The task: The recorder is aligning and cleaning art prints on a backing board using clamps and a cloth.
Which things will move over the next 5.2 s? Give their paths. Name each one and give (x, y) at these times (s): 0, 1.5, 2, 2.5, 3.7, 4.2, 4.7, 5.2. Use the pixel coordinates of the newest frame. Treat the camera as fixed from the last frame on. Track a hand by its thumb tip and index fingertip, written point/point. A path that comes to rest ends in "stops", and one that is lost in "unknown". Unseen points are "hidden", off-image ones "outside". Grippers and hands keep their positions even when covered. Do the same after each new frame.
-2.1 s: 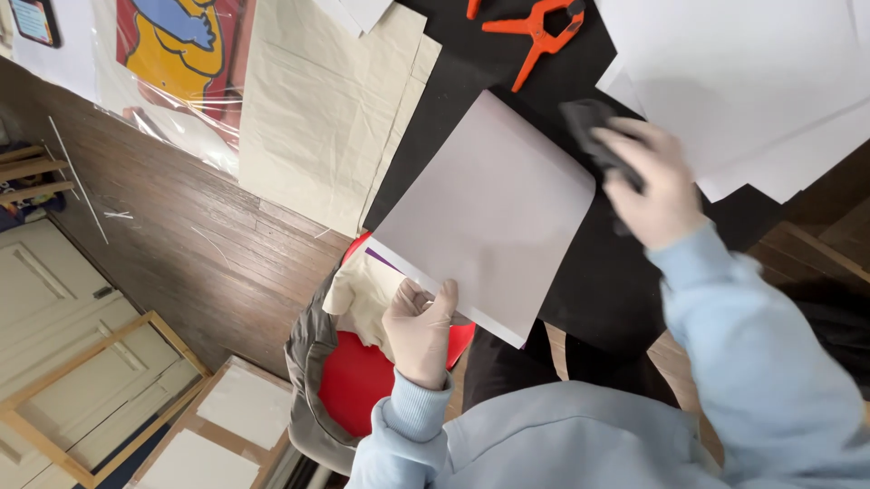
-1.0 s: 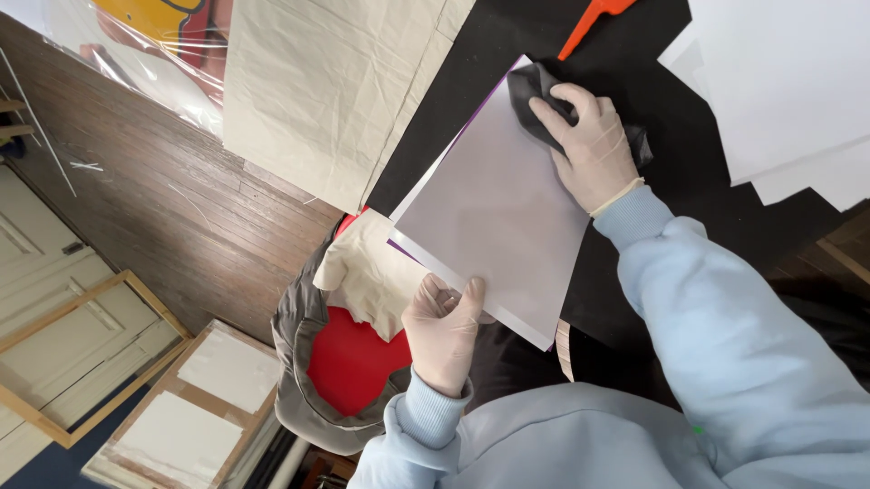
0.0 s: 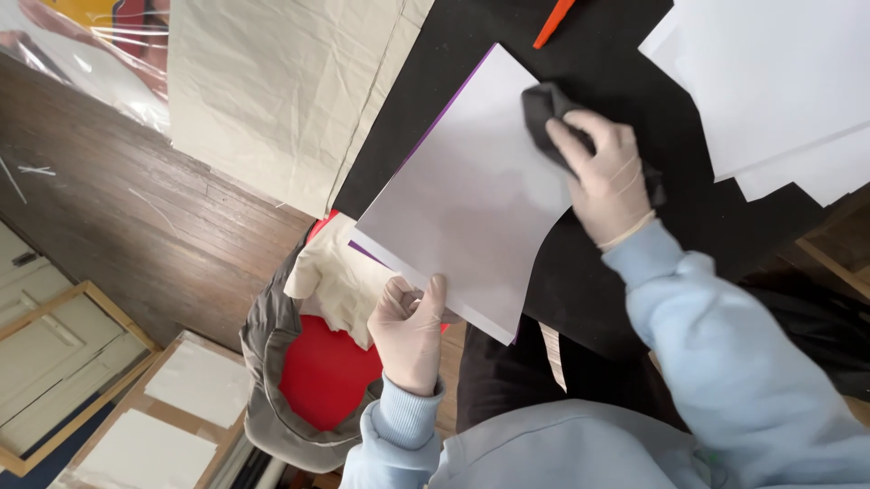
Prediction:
dark grey cloth: (564, 125) (517, 102) (428, 179) (577, 210) (500, 185) (515, 140) (446, 177) (478, 127)
white paper sheet: (476, 193) (475, 195) (484, 175) (469, 185) (471, 185) (462, 191) (474, 177) (473, 181)
left hand: (439, 281)/(427, 292) (428, 277)/(425, 288) (429, 277)/(428, 285) (421, 276)/(421, 285) stops
right hand: (575, 164)/(550, 122) (521, 159)/(498, 115) (474, 194)/(438, 164) (586, 197)/(598, 134) (510, 210)/(488, 181) (508, 174)/(490, 146) (466, 207)/(424, 174) (491, 164)/(456, 125)

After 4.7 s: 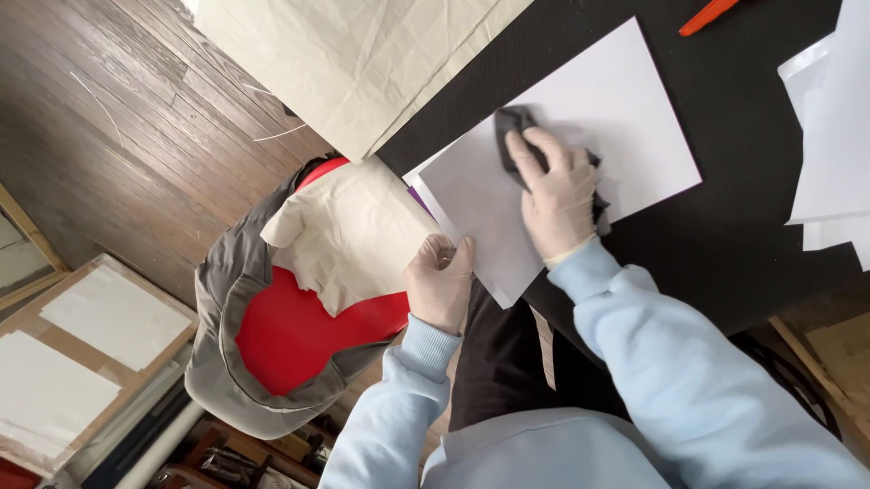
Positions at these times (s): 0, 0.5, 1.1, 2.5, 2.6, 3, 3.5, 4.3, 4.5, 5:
dark grey cloth: (530, 147) (593, 102) (468, 177) (640, 212) (634, 210) (589, 139) (568, 137) (476, 154) (459, 167) (434, 188)
white paper sheet: (557, 156) (551, 160) (557, 154) (536, 161) (531, 160) (527, 158) (526, 159) (539, 150) stops
left hand: (469, 240)/(461, 253) (461, 239)/(456, 250) (457, 234)/(452, 244) (443, 233)/(435, 242) (442, 234)/(434, 244) (441, 233)/(436, 241) (431, 230)/(431, 233) stops
right hand: (536, 185)/(512, 136) (587, 147)/(575, 93) (490, 197)/(463, 161) (650, 211)/(680, 131) (649, 209)/(675, 131) (598, 172)/(588, 138) (570, 169)/(548, 137) (488, 189)/(457, 148) (471, 199)/(435, 162) (445, 211)/(408, 184)

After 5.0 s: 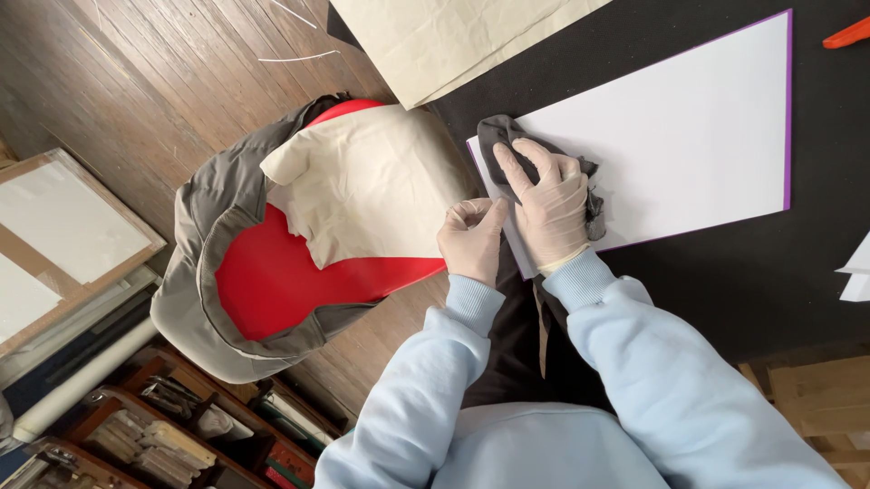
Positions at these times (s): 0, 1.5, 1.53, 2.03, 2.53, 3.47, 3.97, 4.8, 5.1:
dark grey cloth: (523, 156) (599, 179) (596, 180) (549, 250) (666, 342) outside outside outside outside
white paper sheet: (642, 147) (663, 142) (662, 143) (671, 133) (672, 145) outside outside hidden hidden
folded beige paper: (449, 35) (449, 35) (449, 35) (449, 35) (449, 35) (449, 35) outside outside outside
left hand: (501, 202)/(489, 207) (524, 161)/(533, 140) (534, 154)/(550, 129) (562, 163)/(581, 124) (568, 166)/(550, 81) (805, 262)/(826, 199) (413, 58)/(381, 46) outside outside
right hand: (524, 184)/(499, 145) (581, 198)/(553, 178) (578, 200)/(550, 179) (532, 281)/(503, 264) (688, 330)/(661, 323) outside outside outside outside

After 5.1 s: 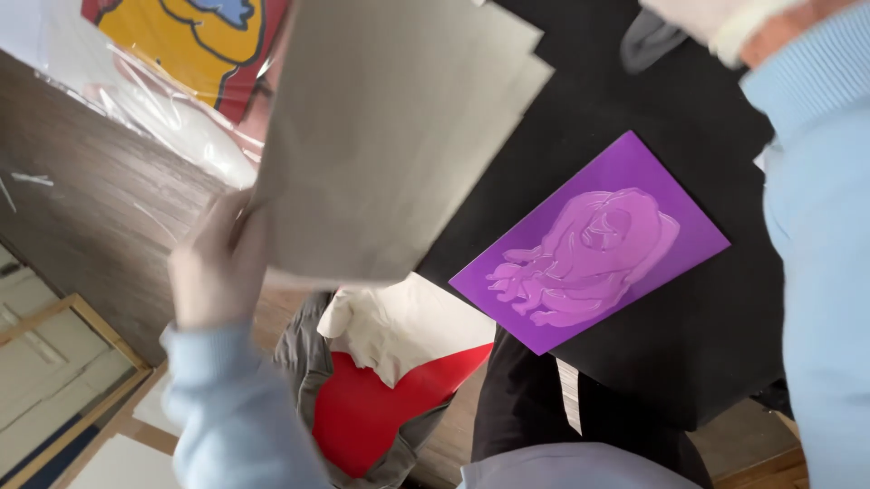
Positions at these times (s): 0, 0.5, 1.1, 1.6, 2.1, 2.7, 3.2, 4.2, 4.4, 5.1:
dark grey cloth: (652, 38) (593, 242) (799, 309) (803, 370) (620, 239) (725, 162) (652, 165) (636, 135) (611, 168) (564, 150)
folded beige paper: (387, 129) (291, 271) (432, 276) (585, 203) (575, 185) (585, 186) stops
left hand: (259, 213)/(255, 191) (158, 386)/(162, 364) (263, 388)/(255, 360) (462, 208)/(461, 181) (563, 251)/(558, 203) (575, 257)/(553, 200) (579, 255)/(555, 198) (582, 256)/(558, 200) (582, 254)/(559, 198) (558, 246)/(571, 206)
right hand: (684, 40)/(718, 33) (603, 270)/(593, 248) (839, 302)/(822, 288) (849, 376)/(844, 360) (586, 274)/(575, 239) (669, 194)/(674, 159) (608, 200)/(581, 171) (618, 172)/(590, 150) (591, 205)/(558, 188) (567, 199)/(529, 194)

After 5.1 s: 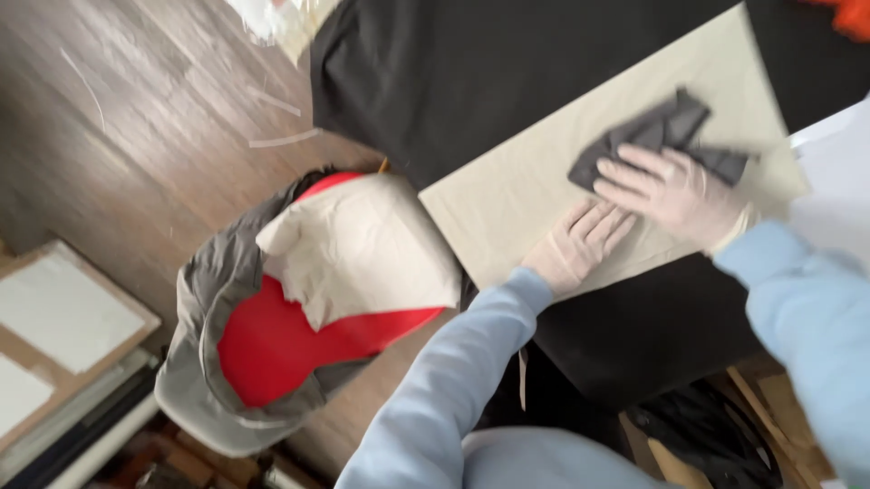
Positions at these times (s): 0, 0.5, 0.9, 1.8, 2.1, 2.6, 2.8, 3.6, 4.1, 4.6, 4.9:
dark grey cloth: (655, 143) (702, 101) (709, 225) (504, 266) (610, 250) (584, 255) (546, 288) (543, 312) (595, 241) (765, 275) (631, 224)
left hand: (600, 242)/(631, 204) (604, 229)/(630, 197) (687, 163)/(691, 158) (708, 165)/(731, 151) (685, 176)/(722, 153) (682, 142)/(688, 148) (687, 148)/(700, 142) (691, 180)/(694, 161) (550, 191)/(580, 169) (544, 197)/(575, 174) (546, 200)/(576, 177)
right hand: (636, 195)/(599, 178) (703, 153)/(689, 115) (628, 226)/(626, 198) (429, 259)/(419, 231) (559, 252)/(566, 203) (521, 257)/(520, 227) (500, 306)/(484, 277) (539, 352)/(522, 325) (546, 269)/(552, 229) (720, 266)/(729, 249) (601, 250)/(607, 223)

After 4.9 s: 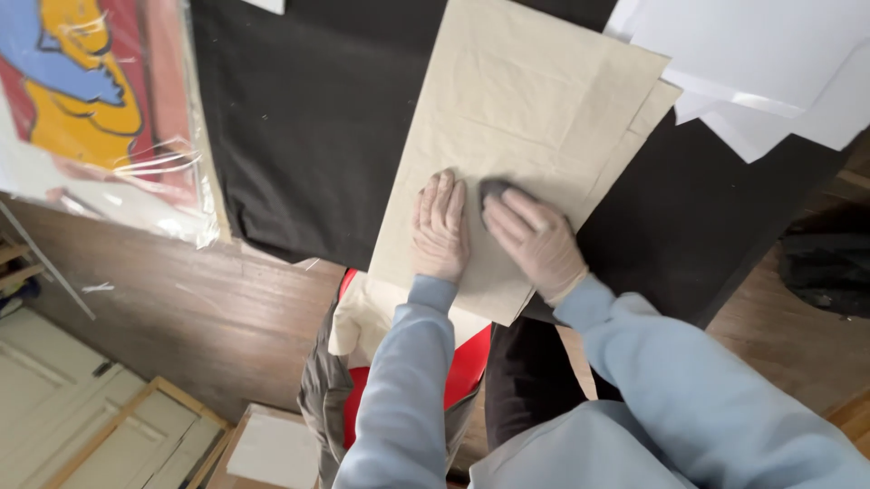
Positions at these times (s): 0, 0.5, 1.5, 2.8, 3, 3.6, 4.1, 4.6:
dark grey cloth: (499, 194) (509, 182) (678, 232) (709, 246) (709, 246) (709, 246) (709, 246) hidden
purple art print: hidden hidden (566, 216) (533, 191) (527, 207) (546, 250) (578, 306) (644, 395)
folded beige paper: (514, 152) (514, 152) (474, 166) (311, 154) stops
left hand: (461, 208)/(458, 180) (462, 221)/(459, 185) (367, 213)/(361, 190) (440, 228)/(433, 199) (436, 234)/(439, 208) (439, 299)/(434, 285) (446, 380)/(444, 338) (463, 470)/(479, 432)
right hand: (510, 222)/(495, 200) (512, 212)/(493, 193) (661, 250)/(654, 223) (602, 257)/(598, 228) (601, 257)/(596, 229) (647, 318)/(650, 286) (719, 395)/(730, 363) outside

